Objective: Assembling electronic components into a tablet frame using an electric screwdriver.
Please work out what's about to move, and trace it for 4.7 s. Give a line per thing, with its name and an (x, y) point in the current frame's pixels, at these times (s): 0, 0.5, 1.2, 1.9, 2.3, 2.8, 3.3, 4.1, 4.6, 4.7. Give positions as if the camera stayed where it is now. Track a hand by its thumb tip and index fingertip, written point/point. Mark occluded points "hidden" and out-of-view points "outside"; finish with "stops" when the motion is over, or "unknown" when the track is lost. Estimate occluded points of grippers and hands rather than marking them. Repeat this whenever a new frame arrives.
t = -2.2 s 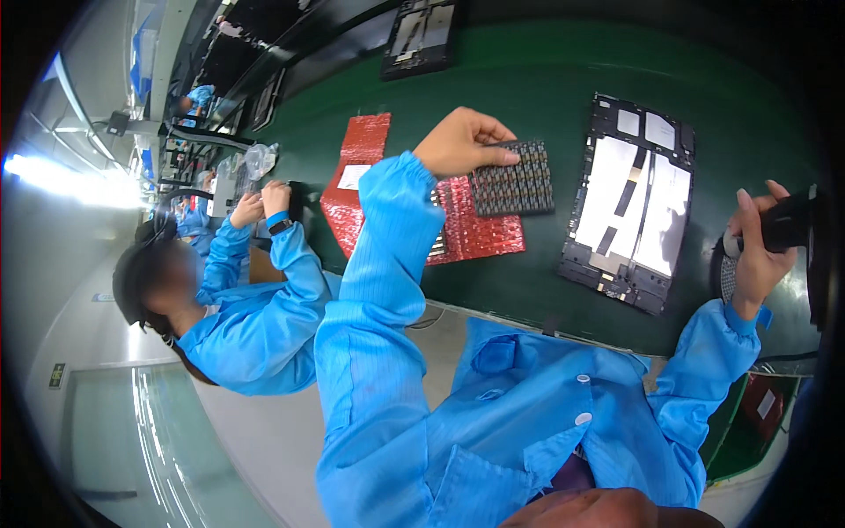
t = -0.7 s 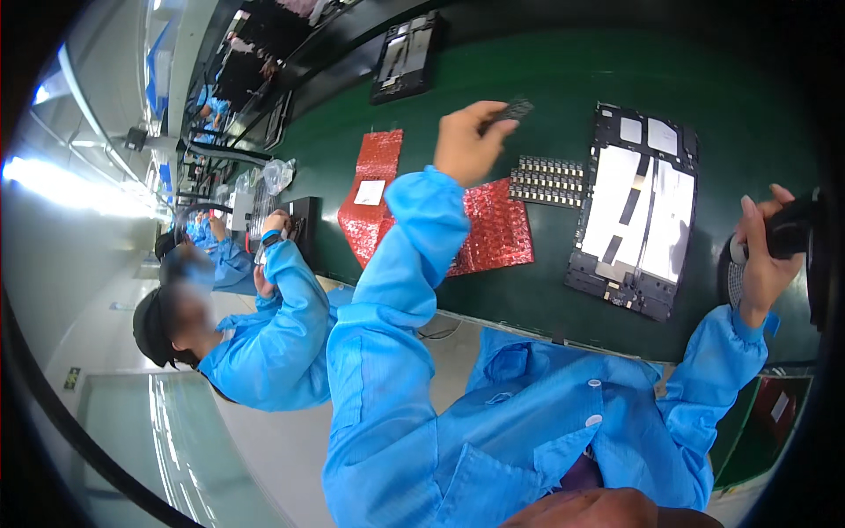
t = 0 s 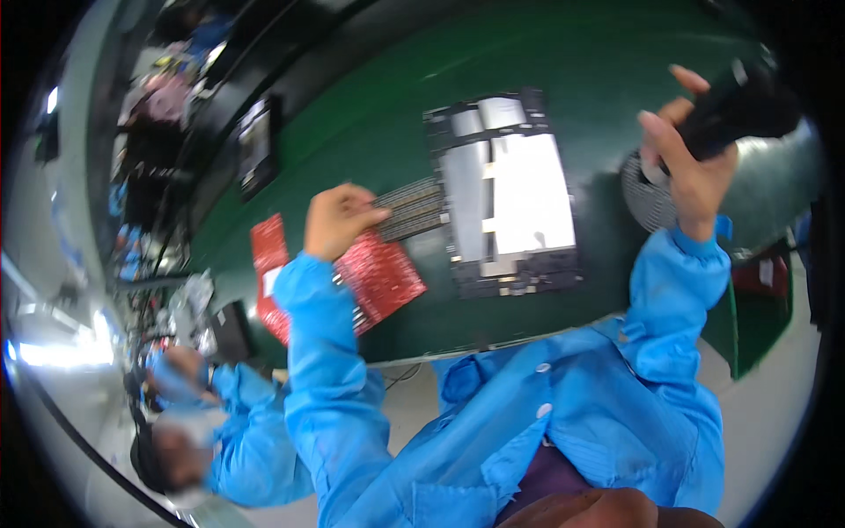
black electric screwdriver: (723, 116) (746, 125) (717, 102) (743, 121) (665, 105) (467, 66) (458, 75) (489, 75) (738, 125) (738, 128)
black tablet frame with silver panels: (504, 193) (504, 193) (526, 185) (531, 194) stops
panel of small circuit boards: (407, 210) (433, 221) (442, 214) (442, 214) (442, 214) (442, 214) (442, 214) (430, 229) (413, 203) (417, 201)
narrow strip of small circuit boards: (338, 183) (329, 198) stops
left hand: (385, 217)/(372, 204) (403, 223)/(396, 214) (545, 313)/(536, 305) (451, 201)/(447, 194) (470, 174)/(466, 171) (479, 175)/(474, 171) (478, 173)/(476, 174) (426, 226)/(407, 205) (398, 204)/(388, 199) (396, 204)/(385, 198)
right hand: (645, 116)/(668, 69) (683, 117)/(702, 81) (654, 105)/(671, 80) (676, 113)/(693, 81) (571, 134)/(587, 71) (413, 140)/(412, 88) (409, 140)/(409, 92) (422, 139)/(421, 88) (672, 128)/(690, 95) (670, 130)/(689, 98)

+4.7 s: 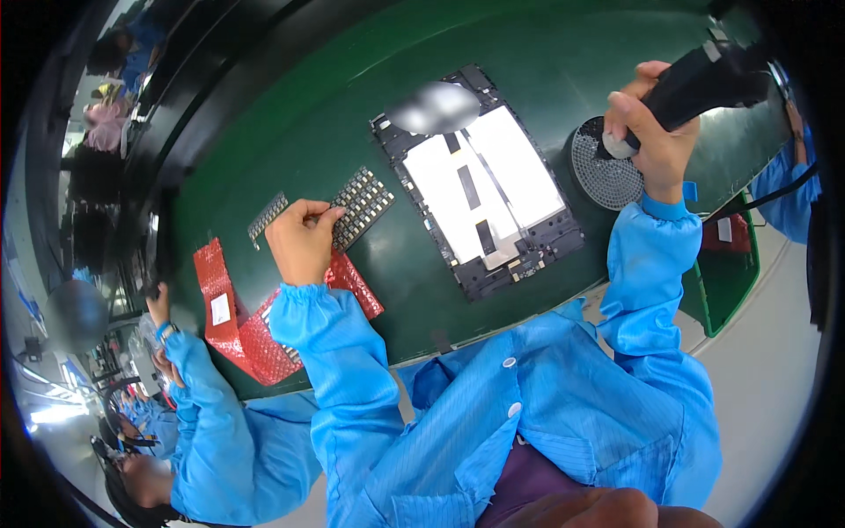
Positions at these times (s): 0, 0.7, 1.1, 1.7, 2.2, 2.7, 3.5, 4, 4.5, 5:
black electric screwdriver: (689, 90) (664, 84) (666, 82) (405, 37) (400, 40) (401, 53) (621, 56) (492, 122) (450, 154) (433, 152)
black tablet frame with silver panels: (475, 182) (475, 182) (475, 182) (475, 182) (475, 182) (475, 182) (461, 128) (310, 49) (275, 70) (275, 70)
left hand: (335, 214)/(323, 208) (385, 217)/(375, 211) (412, 229)/(408, 222) (419, 196)/(415, 187) (420, 196)/(422, 188) (408, 202)/(419, 191) (497, 232)/(487, 194) (318, 82)/(303, 76) (515, 8)/outside (416, 11)/outside
right hand: (618, 99)/(635, 67) (584, 110)/(600, 79) (586, 105)/(600, 72) (350, 125)/(349, 76) (354, 124)/(357, 86) (351, 145)/(353, 103) (672, 84)/(543, 33) (500, 187)/(469, 134) (484, 207)/(459, 138) (461, 204)/(450, 141)

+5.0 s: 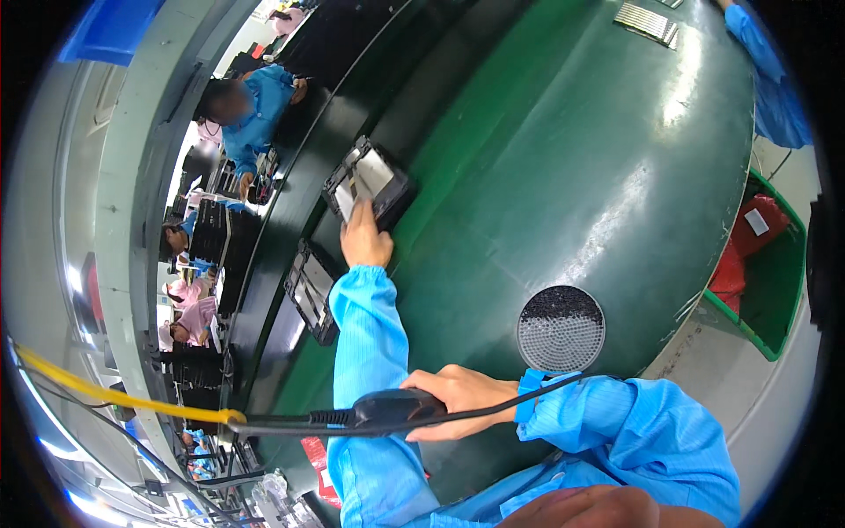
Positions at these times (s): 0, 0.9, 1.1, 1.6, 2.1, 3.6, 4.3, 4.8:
black electric screwdriver: (393, 411) (537, 273) (569, 278) (560, 277) (556, 271) (359, 385) (361, 379) (361, 393)
black tablet frame with silver panels: (368, 183) (467, 386) (477, 394) (479, 387) stops
left hand: (382, 233)/(367, 198) (494, 457)/(488, 441) (505, 464)/(489, 443) (432, 400)/(399, 373) (439, 419)/(418, 407) (438, 387)/(436, 384) (439, 387)/(439, 385) (375, 412)/(368, 406)
right hand: (417, 437)/(406, 394) (485, 319)/(493, 280) (512, 321)/(519, 283) (508, 326)/(510, 286) (505, 324)/(510, 290) (365, 412)/(348, 387) (368, 407)/(356, 384) (367, 422)/(357, 402)

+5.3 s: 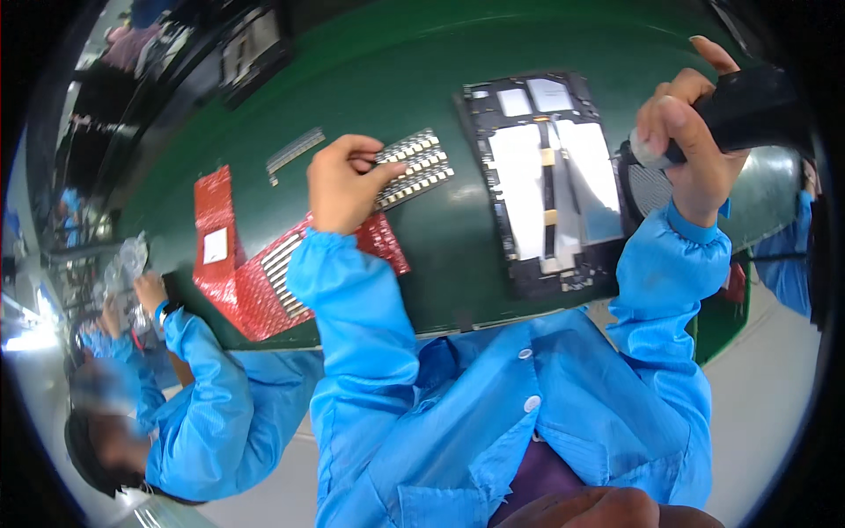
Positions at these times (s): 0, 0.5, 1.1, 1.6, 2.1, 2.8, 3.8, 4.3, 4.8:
black electric screwdriver: (739, 116) (758, 153) (743, 135) (522, 14) (465, 22) (462, 36) (732, 116) (725, 95) (667, 86)
black tablet frame with silver panels: (548, 182) (548, 182) (548, 182) (548, 182) (548, 182) (548, 182) (542, 169) outside outside
left hand: (400, 167)/(378, 148) (392, 166)/(386, 163) (375, 146)/(382, 129) (415, 128)/(420, 125) (412, 137)/(424, 124) (412, 143)/(435, 131) (544, 281)/(548, 248) (451, 27)/(432, 7) (473, 47)/(468, 41)
right hand: (665, 104)/(667, 87) (687, 139)/(704, 115) (667, 130)/(684, 104) (459, 67)/(469, 11) (439, 76)/(447, 31) (440, 97)/(450, 50) (674, 99)/(692, 66) (596, 115)/(614, 91) (568, 121)/(583, 112)

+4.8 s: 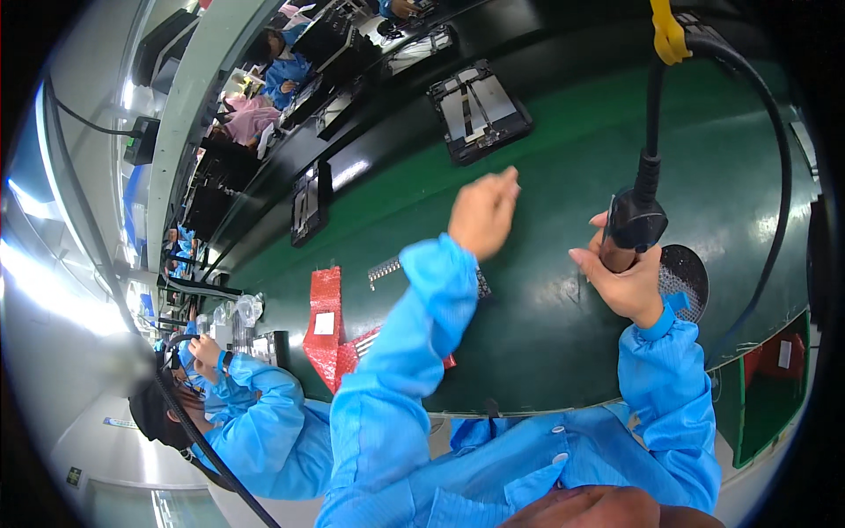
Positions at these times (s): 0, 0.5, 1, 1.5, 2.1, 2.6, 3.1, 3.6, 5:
black electric screwdriver: (631, 227) (532, 179) stops
left hand: (514, 187)/(514, 177) (535, 258)/(541, 237) (487, 243)/(521, 223) (512, 244)/(527, 226) (512, 244)/(526, 226) (511, 245)/(531, 229) (520, 248)/(536, 228) (525, 251)/(551, 250) (522, 254)/(552, 263)
right hand: (579, 256)/(594, 245) (557, 292)/(578, 251) (524, 287)/(520, 257) (526, 287)/(514, 273) (525, 281)/(513, 265) (529, 279)/(516, 266) (531, 277)/(519, 262) (540, 258)/(536, 249) (531, 272)/(525, 254)

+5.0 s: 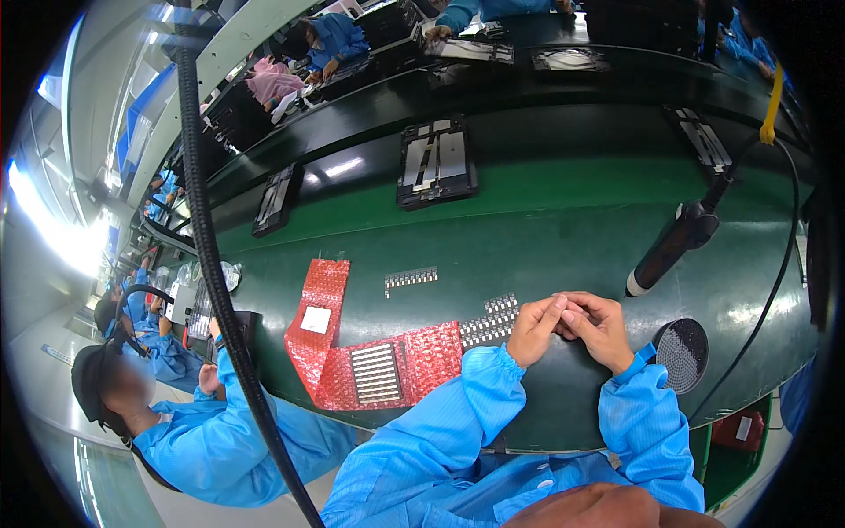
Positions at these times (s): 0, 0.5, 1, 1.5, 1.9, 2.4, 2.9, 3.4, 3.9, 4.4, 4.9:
left hand: (559, 297)/(579, 311) (569, 305)/(585, 310) (573, 312)/(582, 325) (575, 314)/(584, 326) (577, 315)/(589, 317) (580, 316)/(590, 315) (580, 316)/(592, 313) (581, 312)/(586, 284) (580, 318)/(584, 302) (584, 329)/(591, 306) (579, 310)/(579, 301)
right hand: (565, 314)/(560, 297) (571, 308)/(563, 294) (569, 317)/(560, 299) (566, 322)/(560, 301) (568, 317)/(559, 304) (572, 313)/(565, 302) (571, 314)/(572, 307) (574, 314)/(575, 311) (584, 308)/(585, 306) (587, 318)/(595, 315) (592, 298)/(595, 297)

